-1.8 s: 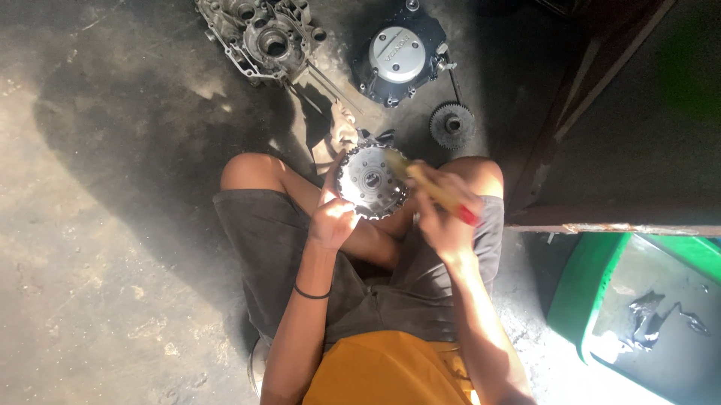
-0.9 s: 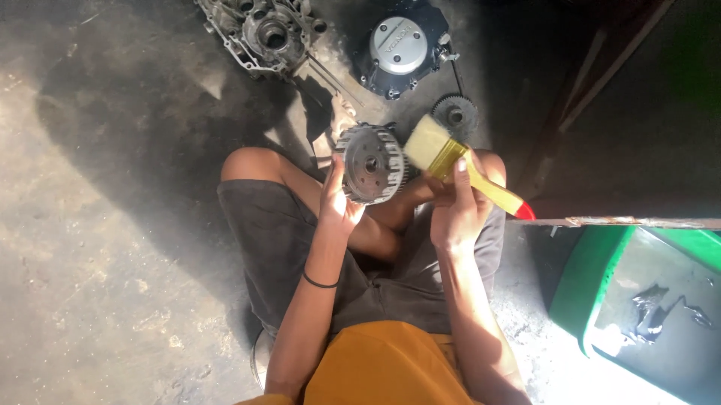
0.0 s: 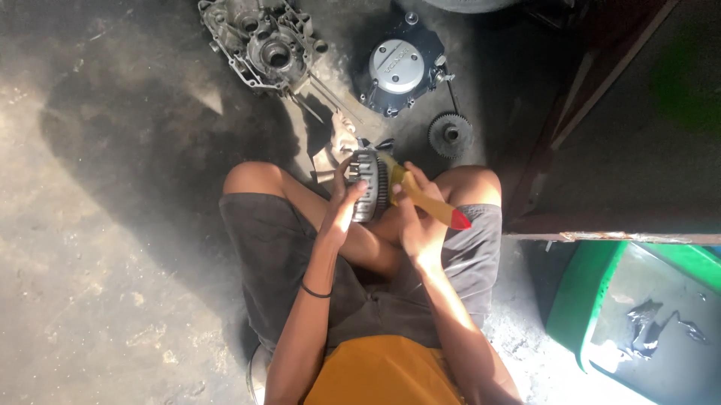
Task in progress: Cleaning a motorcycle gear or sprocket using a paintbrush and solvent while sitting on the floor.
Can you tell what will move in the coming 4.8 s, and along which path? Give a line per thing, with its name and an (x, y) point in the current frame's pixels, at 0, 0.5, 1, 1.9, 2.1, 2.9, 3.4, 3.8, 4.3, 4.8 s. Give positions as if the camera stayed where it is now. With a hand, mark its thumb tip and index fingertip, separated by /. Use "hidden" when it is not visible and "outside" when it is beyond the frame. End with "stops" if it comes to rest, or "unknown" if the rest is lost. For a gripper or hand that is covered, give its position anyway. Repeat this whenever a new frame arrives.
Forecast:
round metal clutch basket with gear: (368, 186) (355, 198) (362, 203) (355, 201) (356, 198) (358, 200) (357, 199) (354, 198) (348, 198) (347, 198)
wooden paintbrush with red tip: (422, 196) (442, 193) (401, 224) (404, 203) (407, 199) (413, 195) (413, 193) (416, 192) (414, 198) (408, 194)
left hand: (367, 175)/(350, 153) (310, 187)/(345, 171) (317, 184)/(360, 173) (313, 187)/(357, 166) (309, 180)/(358, 165) (311, 188)/(347, 171) (310, 188)/(346, 171) (308, 180)/(349, 166) (303, 184)/(340, 167) (303, 186)/(339, 168)
right hand: (392, 188)/(405, 166) (414, 194)/(424, 181) (383, 224)/(369, 207) (394, 200)/(384, 190) (396, 196)/(388, 186) (396, 197)/(393, 182) (402, 196)/(399, 182) (406, 197)/(401, 183) (400, 204)/(400, 189) (397, 200)/(397, 183)

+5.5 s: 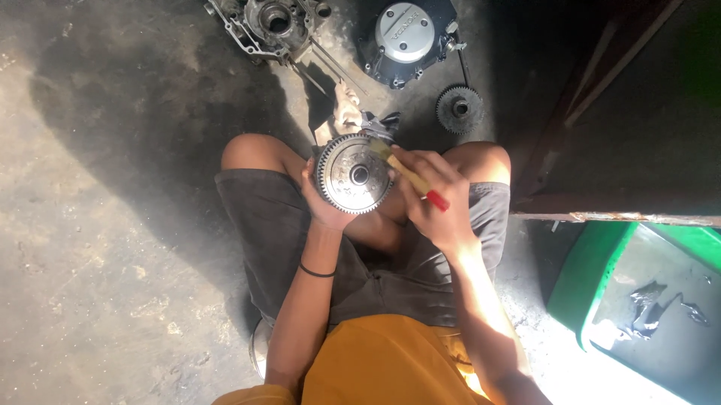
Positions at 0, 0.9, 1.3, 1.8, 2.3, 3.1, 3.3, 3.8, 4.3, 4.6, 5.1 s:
round metal clutch basket with gear: (355, 174) (354, 170) (356, 171) (362, 173) (365, 181) (371, 181) (374, 180) (372, 176) stops
wooden paintbrush with red tip: (409, 175) (400, 234) (401, 232) (383, 222) (418, 180) (431, 183) (423, 195) (427, 198) (437, 196) (437, 192) (439, 199)
left hand: (306, 162)/(341, 144) (307, 156)/(339, 140) (310, 156)/(342, 139) (314, 156)/(341, 144) (322, 162)/(363, 149) (351, 169)/(372, 171) (369, 170)/(361, 142) (381, 188)/(374, 165) (370, 160)/(356, 142) (366, 160)/(355, 145) (362, 156)/(364, 150)
right hand: (395, 174)/(391, 155) (389, 232)/(379, 222) (385, 229)/(381, 220) (369, 222)/(360, 208) (393, 187)/(394, 170) (402, 184)/(406, 165) (395, 192)/(392, 180) (437, 232)/(396, 188) (425, 210)/(402, 185) (431, 197)/(406, 183) (421, 200)/(399, 190)

